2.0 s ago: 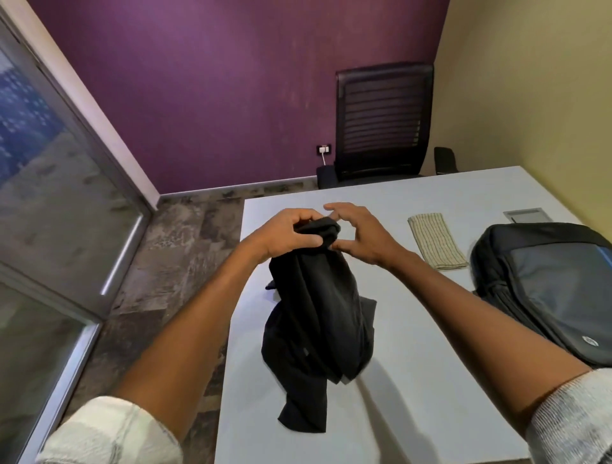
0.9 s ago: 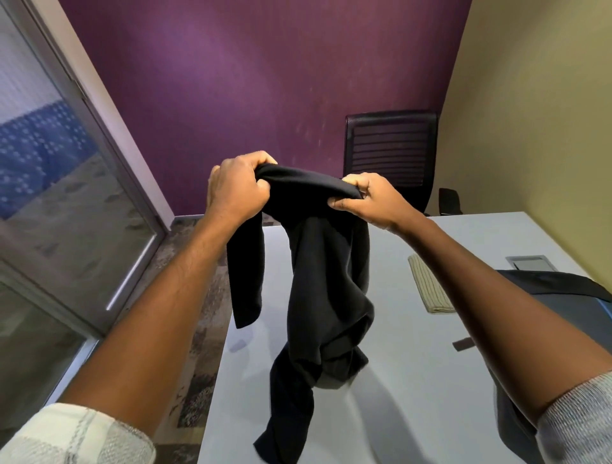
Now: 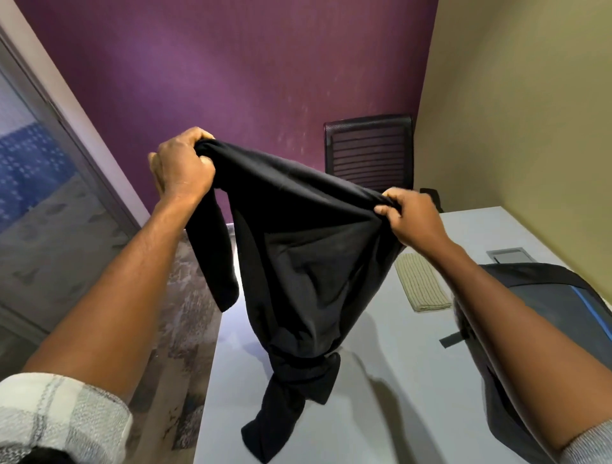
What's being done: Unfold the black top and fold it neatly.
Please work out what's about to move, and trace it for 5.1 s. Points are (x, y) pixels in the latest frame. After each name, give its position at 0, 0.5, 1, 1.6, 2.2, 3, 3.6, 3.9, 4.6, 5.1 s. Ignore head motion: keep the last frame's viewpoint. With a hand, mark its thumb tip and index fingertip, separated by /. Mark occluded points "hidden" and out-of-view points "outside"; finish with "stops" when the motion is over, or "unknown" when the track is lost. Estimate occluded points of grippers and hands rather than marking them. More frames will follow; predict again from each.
black long-sleeved top: (301, 263) (311, 218) (311, 271) (322, 331) (317, 311) (340, 273) (335, 306) (339, 296) (320, 287) (315, 290)
left hand: (193, 163)/(209, 140) (163, 139)/(175, 109) (200, 255)/(215, 234) (319, 318)/(314, 278) (327, 245)/(334, 238) (284, 204)/(280, 172) (314, 190)/(319, 190) (289, 190)/(295, 188) (231, 184)/(235, 183) (245, 212)/(239, 204)
right hand: (378, 204)/(384, 207) (395, 116)/(406, 118) (367, 221)/(372, 223) (351, 280)/(338, 252) (355, 310)/(362, 299) (336, 162)/(351, 185) (350, 254)/(362, 264) (361, 224)/(372, 230) (385, 238)/(390, 249) (338, 215)/(335, 224)

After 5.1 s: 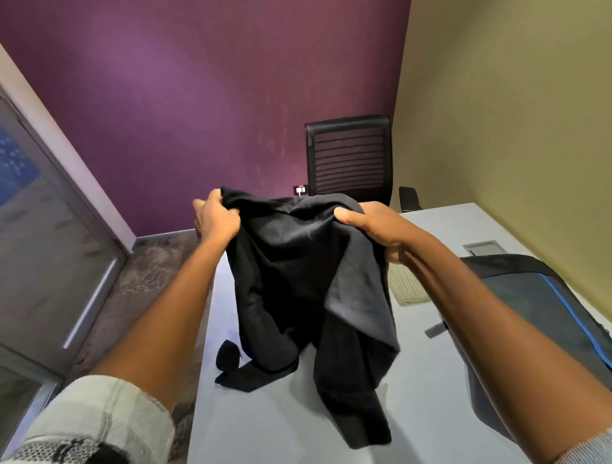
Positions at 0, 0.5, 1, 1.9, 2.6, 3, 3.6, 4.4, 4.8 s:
black long-sleeved top: (308, 287) (329, 294) (336, 317) (316, 314) (311, 267) (308, 247) (309, 270) (301, 296) (309, 327)
left hand: (233, 212)/(227, 204) (335, 299)/(316, 282) (313, 258)/(313, 258) (269, 258)/(270, 253) (189, 216)/(196, 202) (175, 160)/(188, 144) (166, 196)/(179, 182) (178, 262)/(189, 254) (207, 326)/(217, 323)
right hand: (330, 212)/(326, 221) (324, 198)/(322, 213) (369, 242)/(387, 232) (343, 232)/(338, 231) (413, 190)/(408, 182) (424, 202)/(424, 198) (410, 244)/(403, 247) (408, 255)/(391, 253) (401, 303)/(384, 300)

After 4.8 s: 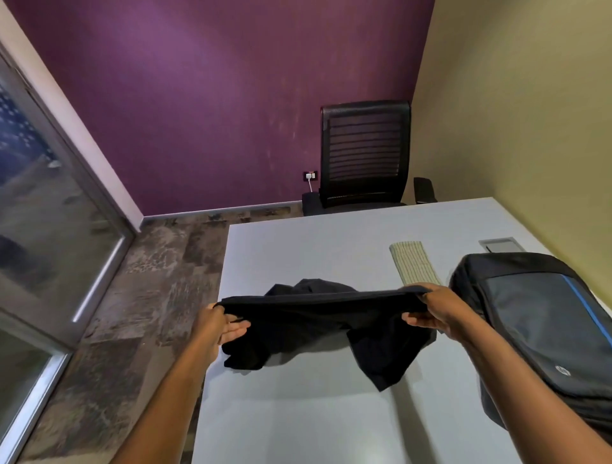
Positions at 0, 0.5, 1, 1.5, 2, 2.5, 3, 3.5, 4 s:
black long-sleeved top: (323, 318) (331, 285) (321, 166) (332, 205) (324, 335) (329, 377) (329, 373) stops
left hand: (219, 311)/(229, 308) (247, 254)/(252, 250) (232, 107)/(239, 93) (220, 209)/(226, 198) (234, 413)/(245, 405) outside (314, 435)/(298, 404) (312, 437)/(294, 408) (433, 401)/(420, 365)
right hand: (419, 298)/(402, 294) (409, 247)/(394, 234) (415, 90)/(411, 70) (441, 180)/(431, 155) (457, 406)/(433, 368) outside (440, 431)/(462, 416) (505, 427)/(499, 426) (482, 391)/(481, 395)

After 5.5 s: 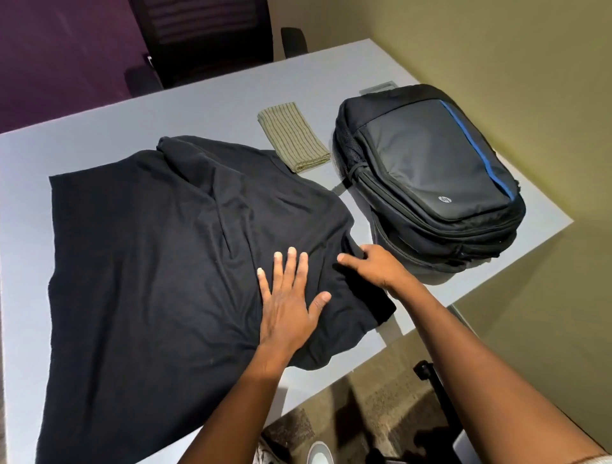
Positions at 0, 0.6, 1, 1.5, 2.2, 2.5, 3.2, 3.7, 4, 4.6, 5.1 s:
black long-sleeved top: (196, 282) (194, 288) (196, 291) (195, 295) (198, 298) (200, 296) (204, 298) (208, 296) (207, 294) (206, 290) (206, 299)
left hand: (324, 292)/(300, 257) (316, 301)/(297, 268) (316, 300)/(297, 267) (312, 293)/(294, 267) (345, 327)/(328, 291) (330, 322)/(312, 286) (328, 316)/(308, 283) (279, 331)/(262, 300) (274, 331)/(259, 299) (197, 356)/(168, 328) (184, 371)/(156, 346)
right hand: (337, 265)/(350, 271) (351, 305)/(345, 290) (364, 314)/(365, 302) (367, 280)/(376, 288) (388, 292)/(393, 300) (376, 292)/(385, 293) (458, 340)/(475, 331) (370, 329)/(382, 325) (383, 315)/(395, 308) (322, 316)/(328, 279) (276, 306)/(291, 276)

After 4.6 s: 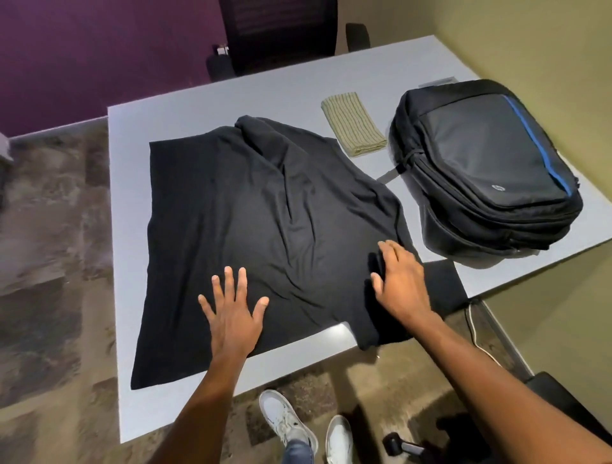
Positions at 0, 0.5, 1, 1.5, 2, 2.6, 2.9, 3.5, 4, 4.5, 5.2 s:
black long-sleeved top: (273, 244) (270, 252) (272, 255) (265, 253) (260, 232) (256, 217) (261, 208) (264, 212) (267, 209) (269, 207) (273, 207)
left hand: (260, 297)/(238, 272) (250, 306)/(228, 285) (226, 268)/(199, 251) (213, 208)/(197, 188) (197, 160)/(190, 139) (183, 145)/(182, 147) (159, 139)/(160, 142) (220, 140)/(214, 119) (220, 153)/(220, 144) (215, 163)/(202, 136) (217, 150)/(212, 145)
right hand: (370, 279)/(378, 248) (329, 267)/(343, 244) (330, 236)/(350, 214) (306, 178)/(314, 168) (283, 129)/(284, 118) (275, 121)/(273, 120) (306, 98)/(302, 98) (249, 124)/(240, 126) (243, 119)/(243, 119) (266, 82)/(269, 81) (255, 121)/(242, 128)

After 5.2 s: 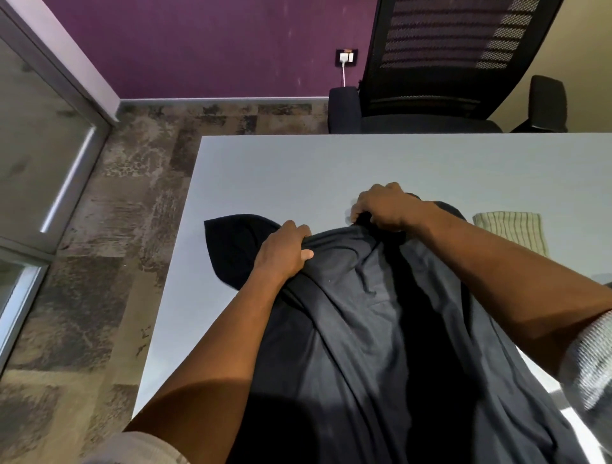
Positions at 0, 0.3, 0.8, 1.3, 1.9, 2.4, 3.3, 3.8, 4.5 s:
black long-sleeved top: (363, 368) (362, 372) (362, 378) (348, 392) (329, 413) (312, 427) (315, 382) (329, 354) (329, 343)
left hand: (311, 250)/(307, 239) (304, 251)/(301, 250) (293, 255)/(293, 229) (258, 297)/(245, 283) (250, 426)/(216, 381) outside/(176, 430) (232, 263)/(218, 234) (250, 251)/(221, 228) (281, 254)/(258, 219)
right hand: (374, 220)/(354, 222) (367, 216)/(367, 211) (411, 186)/(421, 164) (320, 266)/(316, 263) (264, 304)/(265, 273) (224, 318)/(239, 274) (434, 257)/(419, 241) (447, 235)/(469, 220) (417, 234)/(436, 213)

